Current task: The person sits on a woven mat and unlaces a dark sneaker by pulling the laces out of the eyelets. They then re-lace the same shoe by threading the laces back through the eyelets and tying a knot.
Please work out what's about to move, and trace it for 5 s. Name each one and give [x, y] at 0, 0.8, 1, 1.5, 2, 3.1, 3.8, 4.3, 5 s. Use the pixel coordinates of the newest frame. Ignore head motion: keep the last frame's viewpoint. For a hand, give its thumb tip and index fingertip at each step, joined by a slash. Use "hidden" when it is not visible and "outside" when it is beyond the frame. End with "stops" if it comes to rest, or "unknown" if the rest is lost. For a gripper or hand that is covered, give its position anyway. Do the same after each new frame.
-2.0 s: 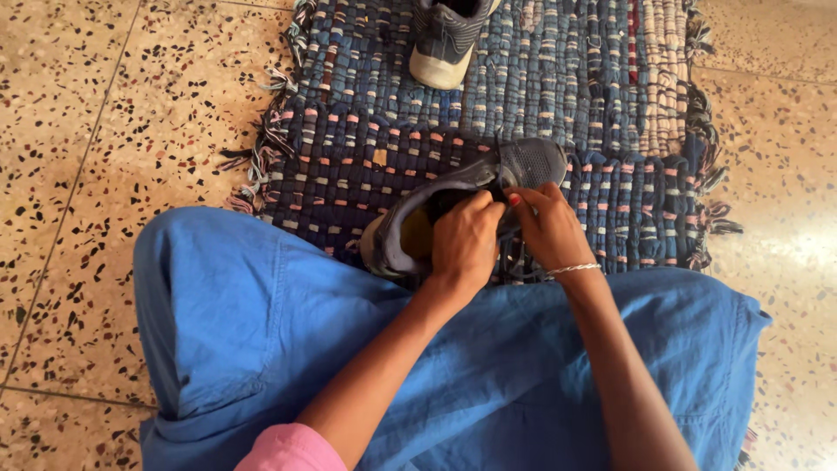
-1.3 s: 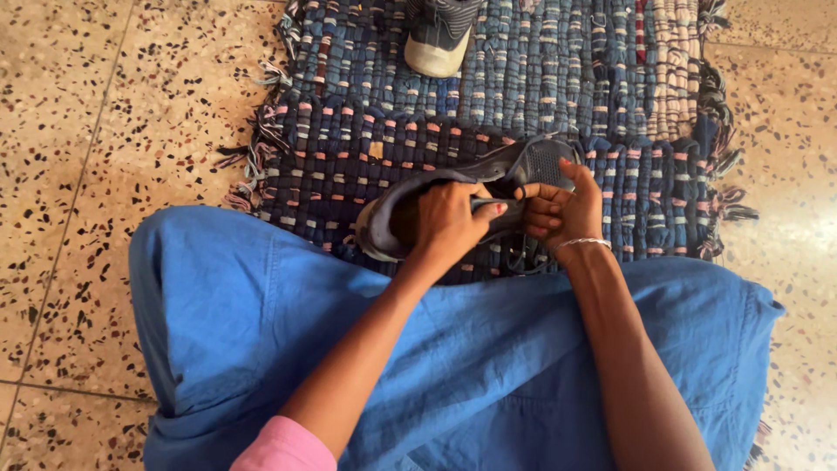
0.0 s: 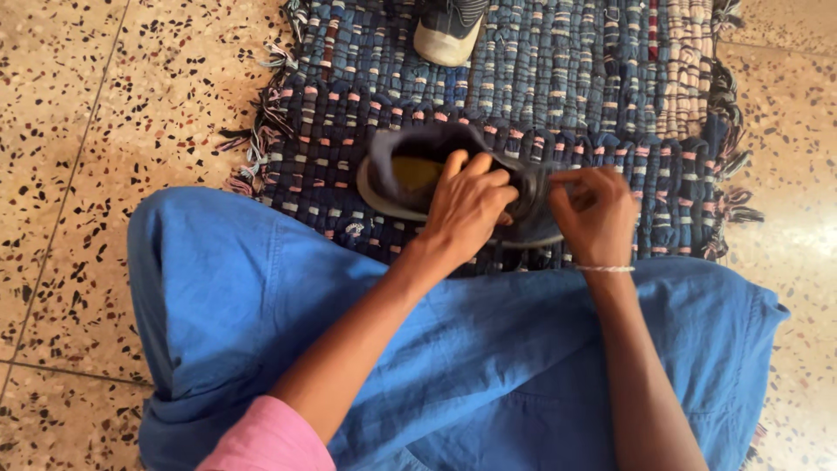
dark sneaker: [464, 186] [467, 145] [466, 145] [468, 148] [469, 151] [470, 142] [484, 144] [470, 174] [448, 177]
black shoelace: [536, 190] hidden hidden hidden hidden [502, 174] [512, 173] [502, 163] [489, 151]
left hand: [507, 211]/[506, 203] [466, 245]/[486, 149] [468, 247]/[488, 150] [469, 252]/[479, 145] [478, 242]/[481, 145] [483, 227]/[483, 157] [493, 203]/[478, 133] [480, 198]/[459, 178] [479, 189]/[480, 165]
right hand: [556, 190]/[551, 180] [478, 212]/[481, 192] [471, 212]/[481, 199] [473, 220]/[496, 214] [467, 208]/[484, 210] [474, 204]/[485, 208] [496, 204]/[497, 201] [540, 187]/[560, 175] [493, 189]/[506, 160]

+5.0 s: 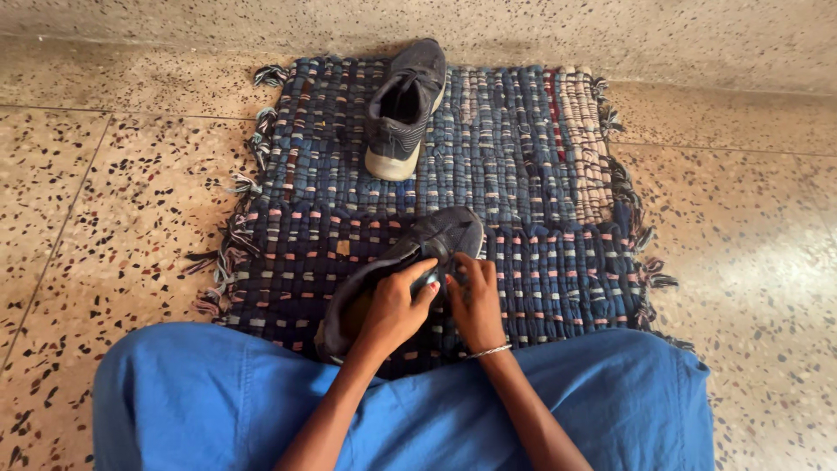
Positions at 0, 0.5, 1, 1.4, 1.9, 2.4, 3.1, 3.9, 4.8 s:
black shoelace: [441, 246] [440, 254] [453, 266] [469, 259] [464, 256] [475, 265] [451, 266] [476, 272] [401, 254]
left hand: [436, 284]/[434, 261] [442, 292]/[439, 265] [426, 278]/[421, 265] [430, 283]/[429, 267] [438, 281]/[434, 270] [427, 277]/[423, 266] [436, 279]/[433, 268] [433, 274]/[429, 265] [367, 230]/[377, 223]
right hand: [449, 280]/[457, 252] [457, 270]/[454, 259] [475, 274]/[473, 276] [477, 274]/[482, 253] [461, 265]/[459, 262] [535, 253]/[514, 256] [462, 270]/[464, 268] [539, 259]/[539, 270] [513, 259]/[495, 284]

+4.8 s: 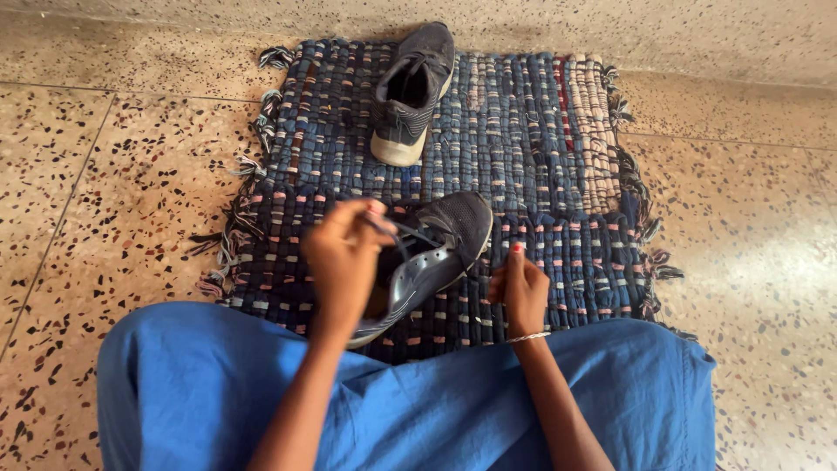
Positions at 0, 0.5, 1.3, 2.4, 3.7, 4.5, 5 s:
black shoelace: [408, 235] [402, 231] [402, 231] [425, 247] [450, 277] [440, 266] [453, 276]
left hand: [373, 213]/[383, 206] [388, 233]/[368, 200] [440, 259]/[433, 263] [449, 269]/[440, 267] [442, 256]/[433, 260] [444, 259]/[437, 259] [442, 251]/[432, 250]
right hand: [519, 248]/[499, 273] [456, 269]/[451, 246] [460, 269]/[466, 283] [460, 267]/[471, 259] [541, 256]/[548, 294] [461, 252]/[469, 268] [491, 254]/[499, 283]

